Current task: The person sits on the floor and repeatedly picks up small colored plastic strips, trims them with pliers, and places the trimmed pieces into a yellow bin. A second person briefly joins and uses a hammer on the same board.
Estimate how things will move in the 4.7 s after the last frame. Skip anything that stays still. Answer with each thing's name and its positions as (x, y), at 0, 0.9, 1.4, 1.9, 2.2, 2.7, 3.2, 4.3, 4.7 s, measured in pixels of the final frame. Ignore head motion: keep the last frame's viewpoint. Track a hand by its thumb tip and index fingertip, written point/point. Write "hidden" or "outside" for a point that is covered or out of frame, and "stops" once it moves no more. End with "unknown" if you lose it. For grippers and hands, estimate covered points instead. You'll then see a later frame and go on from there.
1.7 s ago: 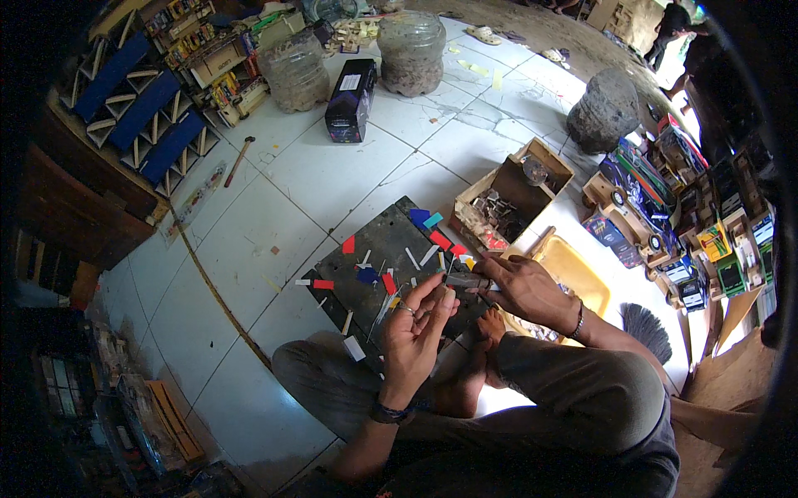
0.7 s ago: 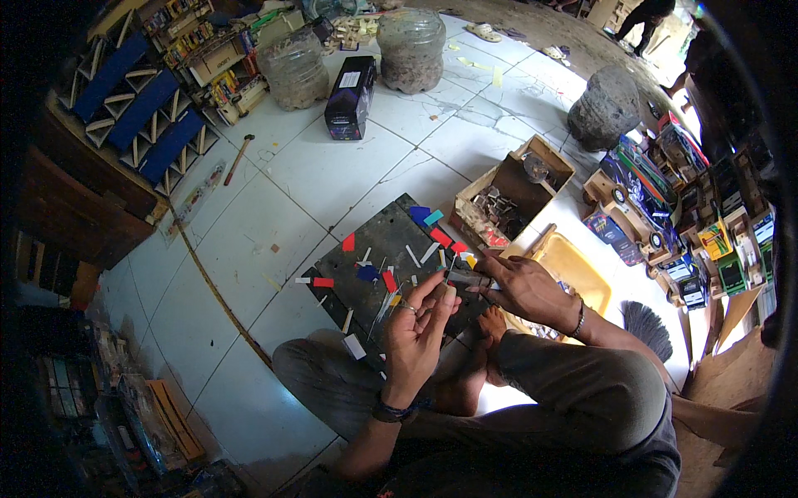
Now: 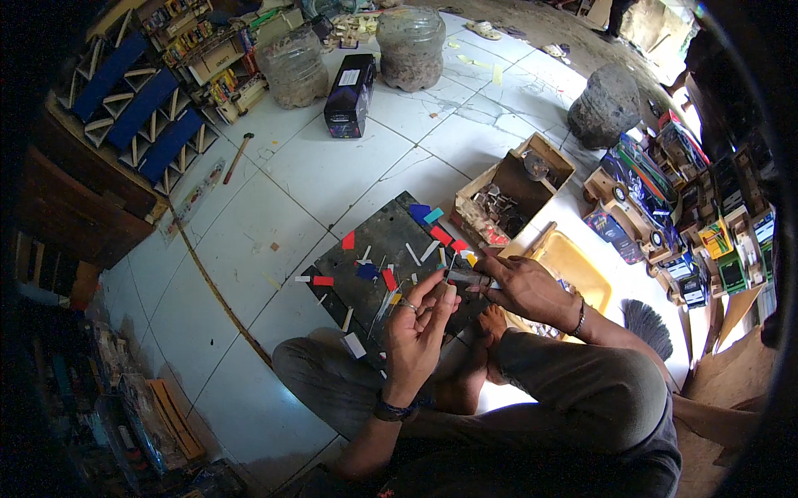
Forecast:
metal pliers: (485, 281) (496, 298) (494, 296) (494, 287) (494, 283) (492, 281) (489, 281) (485, 285) (490, 298)
small wooden piece: (446, 281) (456, 301) (448, 314) (447, 317) (449, 314) (441, 310) (446, 301) (448, 295) (449, 303)
left hand: (449, 297)/(443, 272) (449, 310)/(450, 285) (445, 327)/(441, 300) (448, 330)/(447, 308) (449, 325)/(452, 303) (451, 320)/(444, 297) (442, 305)/(436, 295) (448, 302)/(445, 290) (449, 308)/(444, 299)
right hand: (479, 292)/(485, 267) (489, 328)/(494, 310) (490, 312)/(482, 280) (488, 301)/(483, 273) (489, 296)/(489, 269) (487, 295)/(491, 265) (491, 290)/(486, 256) (481, 302)/(485, 270) (482, 323)/(486, 304)

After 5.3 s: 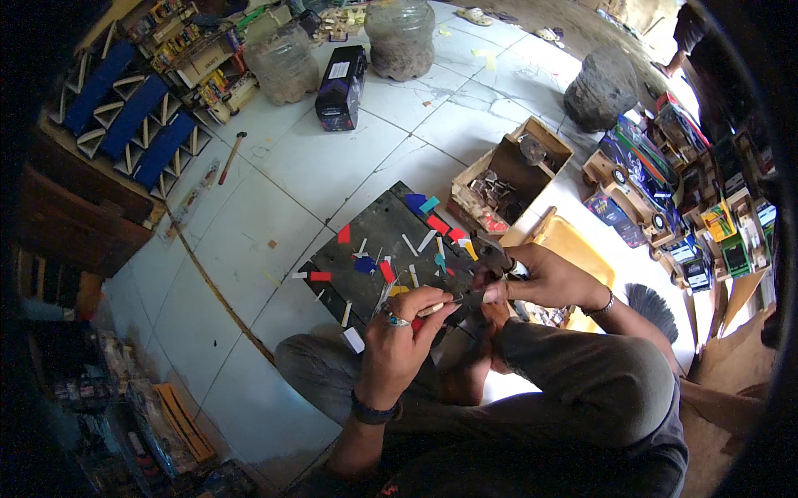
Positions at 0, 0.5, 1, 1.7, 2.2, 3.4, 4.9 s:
metal pliers: (505, 263) (550, 191) (590, 239) (564, 279) (554, 282) (473, 253) (480, 273)
small gray-faced wooden piece: hidden hidden hidden hidden hidden (423, 291) (442, 286)
left hand: (448, 311)/(437, 295) (457, 318)/(438, 275) (451, 337)/(446, 304) (445, 340)/(441, 311) (445, 338)/(443, 311) (422, 299)/(414, 284) (446, 299)/(438, 267)
right hand: (485, 295)/(479, 283) (532, 198)/(529, 194) (576, 243)/(579, 245) (543, 312)/(553, 300) (549, 298)/(557, 297) (462, 266)/(463, 242) (483, 282)/(477, 251)

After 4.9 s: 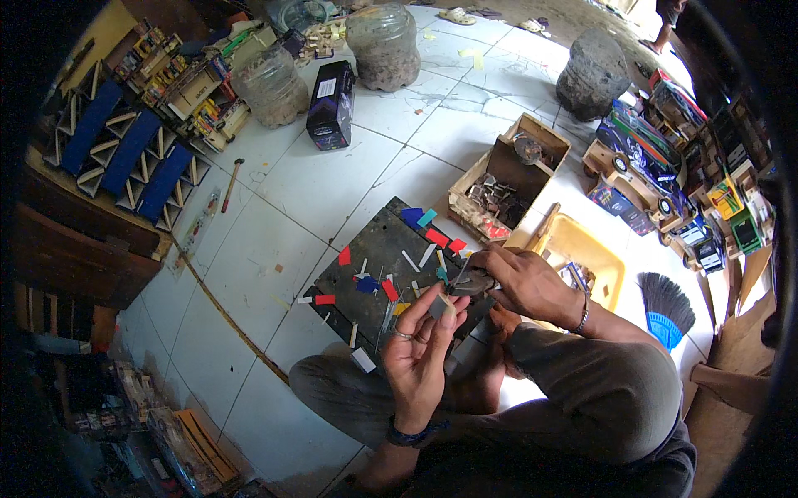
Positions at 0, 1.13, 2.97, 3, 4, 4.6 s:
metal pliers: (483, 284) (485, 284) (481, 289) (481, 289) (483, 287) (489, 304)
right hand: (487, 292)/(477, 262) (484, 294)/(484, 268) (480, 298)/(477, 273) (481, 299)/(477, 273) (482, 298)/(478, 272) (479, 334)/(469, 304)

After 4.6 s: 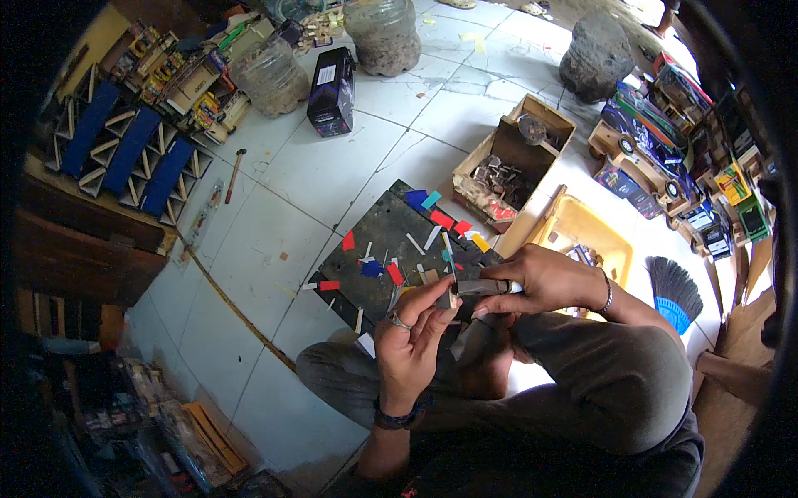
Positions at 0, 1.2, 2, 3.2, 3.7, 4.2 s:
metal pliers: (495, 286) (495, 262) (488, 265) (493, 295) (504, 265) (570, 156)
small gray-faced wooden piece: (446, 298) (440, 310) (447, 288) (454, 298) (465, 304) hidden
left hand: (450, 312)/(444, 281) (453, 310)/(442, 277) (455, 288)/(450, 278) (452, 302)/(445, 294) (461, 309)/(458, 298) (448, 305)/(431, 277)
right hand: (486, 318)/(475, 287) (489, 280)/(488, 245) (487, 279)/(493, 250) (490, 322)/(488, 306) (484, 298)/(482, 290) (552, 148)/(545, 156)

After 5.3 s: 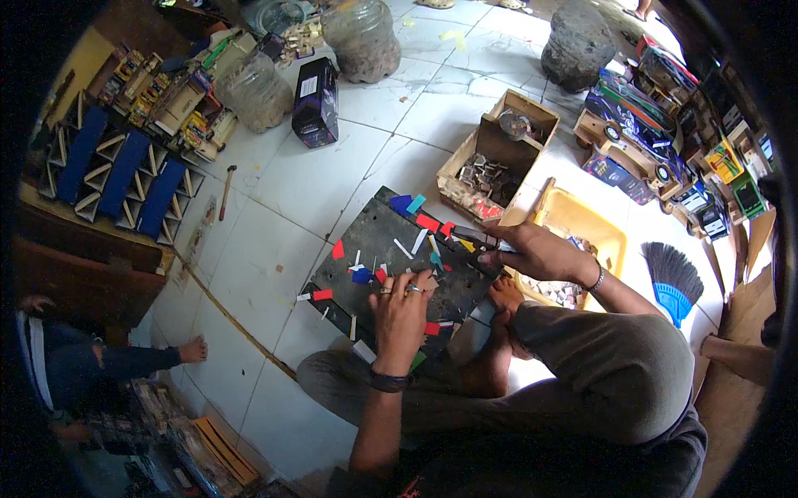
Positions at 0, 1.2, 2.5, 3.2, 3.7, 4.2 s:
metal pliers: (490, 243) (489, 249) (489, 281) (490, 260) stops
small tan wooden piece: (428, 281) (449, 267) (442, 289) (442, 288) (441, 294) (440, 298)
left hand: (427, 293)/(425, 273) (452, 283)/(440, 256) (444, 301)/(442, 274) (442, 301)/(441, 273) (447, 302)/(445, 276) (452, 303)/(444, 278)
right hand: (485, 260)/(486, 239) (493, 256)/(485, 231) (487, 308)/(488, 281) (485, 283)/(481, 255) (487, 275)/(488, 247) (487, 276)/(490, 251)

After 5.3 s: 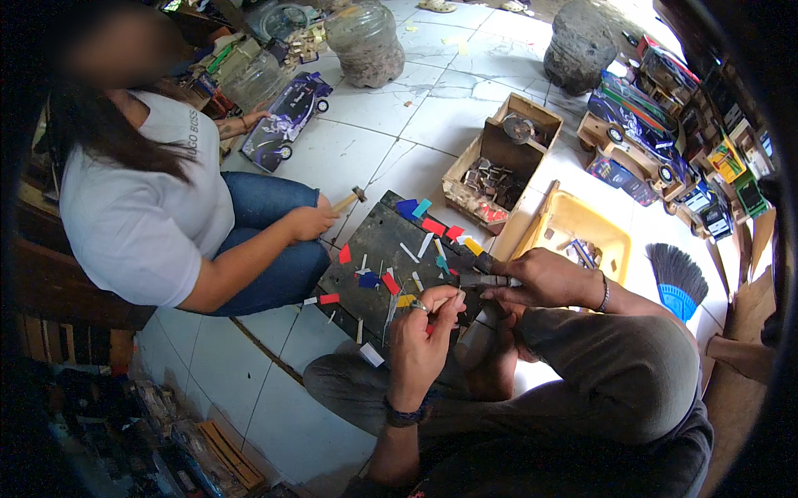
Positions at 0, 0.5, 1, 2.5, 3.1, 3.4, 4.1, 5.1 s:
metal pliers: (497, 280) (496, 277) (498, 261) (569, 266) (573, 265) (570, 262) (548, 279) (523, 305)
left hand: (459, 300)/(455, 294) (449, 306)/(447, 294) (473, 311)/(459, 287) (462, 335)/(457, 310) (464, 332)/(459, 310) (463, 331)/(457, 310) (462, 332)/(456, 310) (486, 318)/(490, 284)
right hand: (494, 298)/(494, 277) (491, 303)/(494, 289) (485, 287)/(482, 280) (565, 272)/(571, 261) (572, 277)/(574, 265) (567, 278)/(570, 268) (547, 292)/(555, 283) (530, 333)/(533, 330)

